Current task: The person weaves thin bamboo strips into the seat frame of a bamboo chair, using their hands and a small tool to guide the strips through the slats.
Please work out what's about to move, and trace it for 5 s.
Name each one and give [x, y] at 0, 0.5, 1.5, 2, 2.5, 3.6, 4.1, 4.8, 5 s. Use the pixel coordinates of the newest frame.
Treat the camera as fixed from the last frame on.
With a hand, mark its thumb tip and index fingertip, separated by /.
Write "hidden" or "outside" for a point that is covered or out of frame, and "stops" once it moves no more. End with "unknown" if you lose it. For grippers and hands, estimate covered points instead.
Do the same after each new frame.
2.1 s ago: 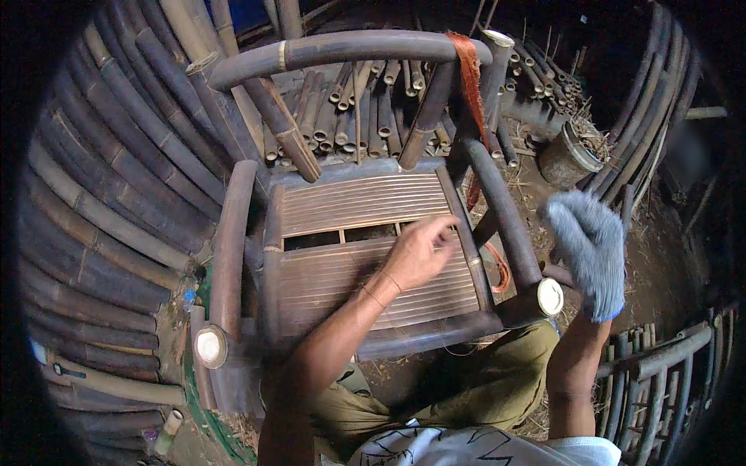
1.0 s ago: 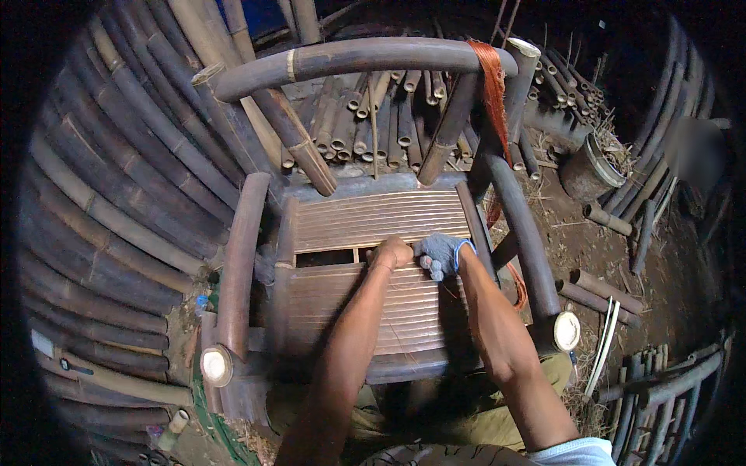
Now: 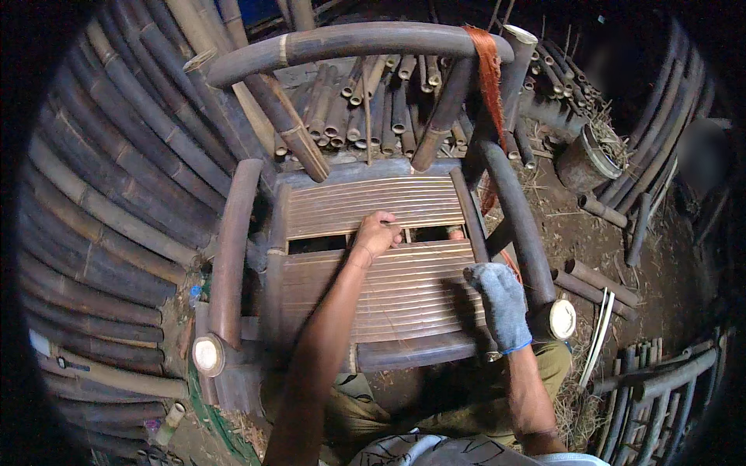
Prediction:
thin reddish binding strip: [431, 259] [488, 311] [477, 363] [409, 269] [424, 250] [437, 278] hidden hidden hidden
thin reddish binding strip: hidden hidden hidden hidden hidden hidden [388, 322] [428, 341] [411, 305]
left hand: [400, 229]/[396, 219] [525, 306]/[514, 293] [371, 222]/[363, 218] [403, 240]/[396, 248] [409, 241]/[403, 247] [409, 246]/[401, 255] [386, 307]/[401, 294] [419, 357]/[417, 352] [368, 295]/[367, 287]
right hand: [481, 280]/[475, 277] [419, 337]/[419, 331] [573, 348]/[569, 352] [667, 316]/[677, 301] [447, 276]/[464, 242] [452, 290]/[468, 303] [495, 329]/[496, 321] [421, 369]/[445, 330] [447, 321]/[447, 323]

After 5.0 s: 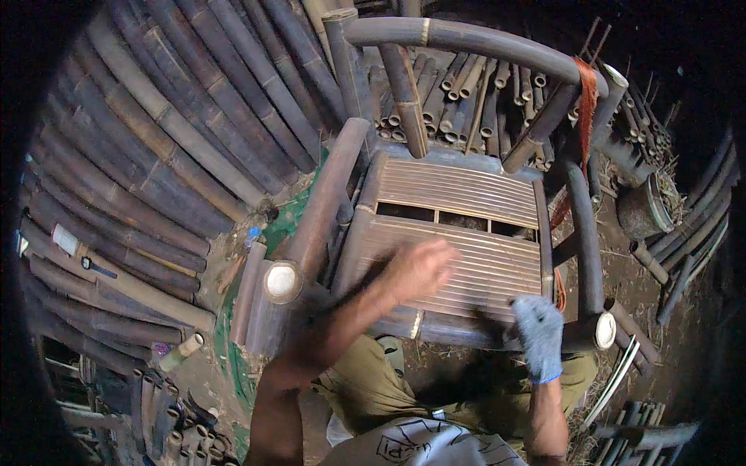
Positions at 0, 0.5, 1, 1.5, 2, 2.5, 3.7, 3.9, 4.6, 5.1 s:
thin reddish binding strip: [484, 285] [417, 210] [412, 222] [427, 236] [430, 232] [430, 244] [479, 297] [486, 317] [458, 200] [438, 262]
left hand: [451, 265]/[451, 259] [408, 214]/[397, 225] [401, 226]/[396, 233] [418, 232]/[416, 232] [426, 228]/[420, 232] [418, 228]/[416, 231] [552, 388]/[550, 376] [538, 410]/[533, 402] [434, 226]/[430, 223] [419, 229]/[412, 237]
right hand: [515, 305]/[512, 309] [476, 223]/[484, 230] [441, 232]/[445, 234] [427, 230]/[432, 232] [434, 239]/[441, 229] [459, 253]/[456, 259] [639, 416]/[639, 407] [674, 415]/[680, 410] [523, 170]/[507, 189] [451, 272]/[460, 291]

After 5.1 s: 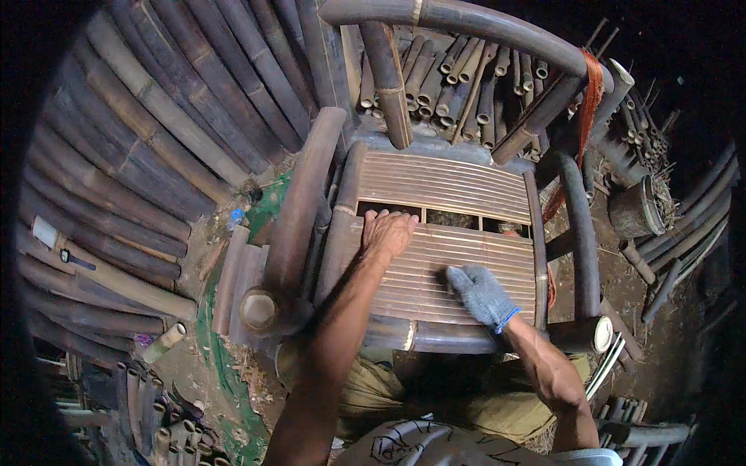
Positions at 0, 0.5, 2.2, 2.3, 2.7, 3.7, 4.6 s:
thin reddish binding strip: [434, 254] [445, 255] hidden hidden hidden [399, 203] [413, 218]
thin bamboo seat slat: [445, 210] [445, 210] [454, 224] [455, 222] [447, 223] [455, 224] [455, 224]
left hand: [413, 217]/[404, 225] [416, 221]/[408, 211] [401, 213]/[385, 221] [402, 213]/[386, 222] [400, 216]/[392, 213] [396, 211]/[387, 216] [408, 214]/[400, 213]
right hand: [449, 266]/[456, 285] [481, 272]/[475, 291] [487, 218]/[491, 231] [487, 218]/[492, 231] [487, 221]/[492, 233] [471, 212]/[474, 213] [416, 224]/[416, 227]

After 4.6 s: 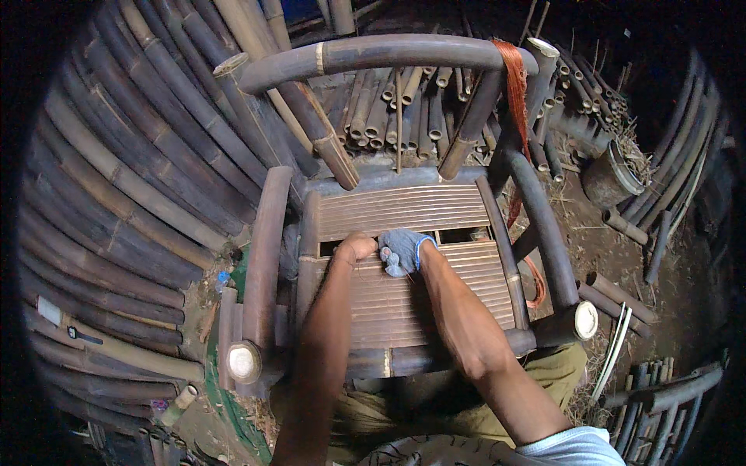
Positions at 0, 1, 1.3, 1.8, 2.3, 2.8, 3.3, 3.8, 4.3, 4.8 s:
thin reddish binding strip: [379, 250] [374, 255] [389, 262] [653, 324] [417, 329] [397, 223] [399, 273] [398, 254] [397, 248] [412, 279]
left hand: [372, 248]/[366, 248] [373, 250]/[375, 251] [373, 246]/[373, 247] [412, 275]/[417, 262] [504, 392]/[491, 386] [378, 246]/[372, 251] [379, 248]/[375, 253] [376, 253]/[374, 257] stops
right hand: [382, 256]/[383, 259] [378, 261]/[379, 248] [428, 257]/[424, 264] [656, 326]/[656, 322] [443, 300]/[434, 314] [455, 182]/[451, 201] [420, 282]/[433, 305] [422, 259]/[430, 257] [425, 250]/[436, 249] [424, 296]/[434, 309]

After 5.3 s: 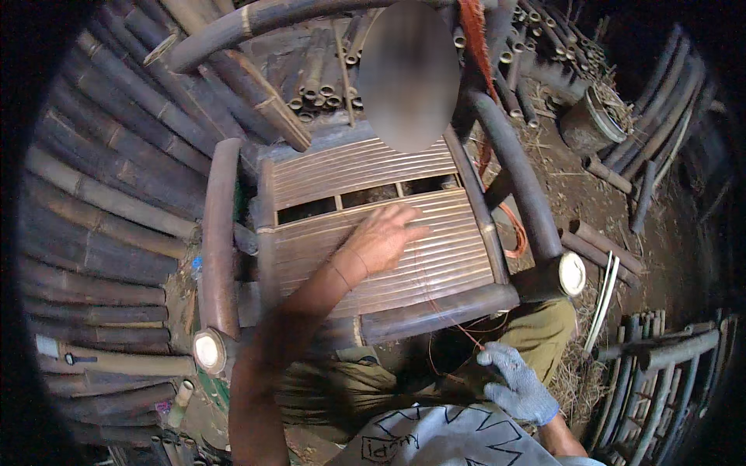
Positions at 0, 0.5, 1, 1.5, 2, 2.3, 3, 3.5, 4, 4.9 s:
thin reddish binding strip: [449, 320] [450, 347] [505, 313] [428, 162] [412, 222] [405, 212] [402, 195] [655, 257] [460, 284] [405, 221]
left hand: [397, 245]/[420, 232] [429, 290]/[436, 287] [546, 339]/[543, 334] [373, 185]/[374, 187] [393, 200]/[389, 205] [393, 197]/[390, 198] [399, 192]/[403, 198] [411, 196]/[410, 179] [540, 394]/[549, 381] [403, 198]/[397, 208]
right hand: [481, 387]/[479, 365] [452, 381]/[458, 350] [564, 350]/[614, 296] [514, 145]/[514, 147] [407, 206]/[409, 204] [405, 205]/[406, 208] [409, 210]/[411, 191] [696, 280]/[697, 269] [468, 249]/[471, 255] [432, 239]/[449, 243]

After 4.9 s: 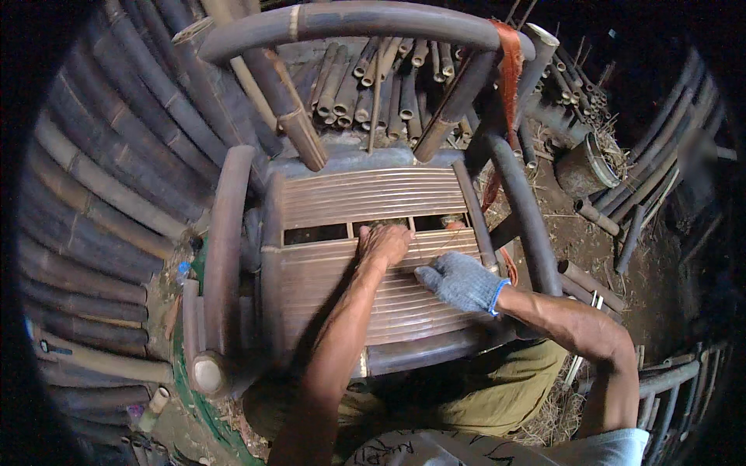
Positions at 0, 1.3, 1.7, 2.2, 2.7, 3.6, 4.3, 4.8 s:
thin reddish binding strip: [416, 256] hidden hidden hidden hidden [407, 222] [406, 219] [406, 225]
thin bamboo seat slat: [375, 218] [408, 229] [377, 233] [377, 232] [369, 233] stops
left hand: [411, 232]/[403, 240] [392, 227]/[384, 224] [346, 229]/[335, 232] [326, 233]/[318, 243] [331, 234]/[328, 223] [398, 227]/[393, 229] [396, 222]/[391, 225] [401, 218]/[402, 228]
right hand: [442, 276]/[456, 281] [428, 217]/[435, 227] [430, 217]/[438, 225] [431, 219]/[440, 228] [487, 219]/[485, 220] [422, 219]/[424, 220] [418, 220]/[423, 226] [412, 228]/[413, 221]

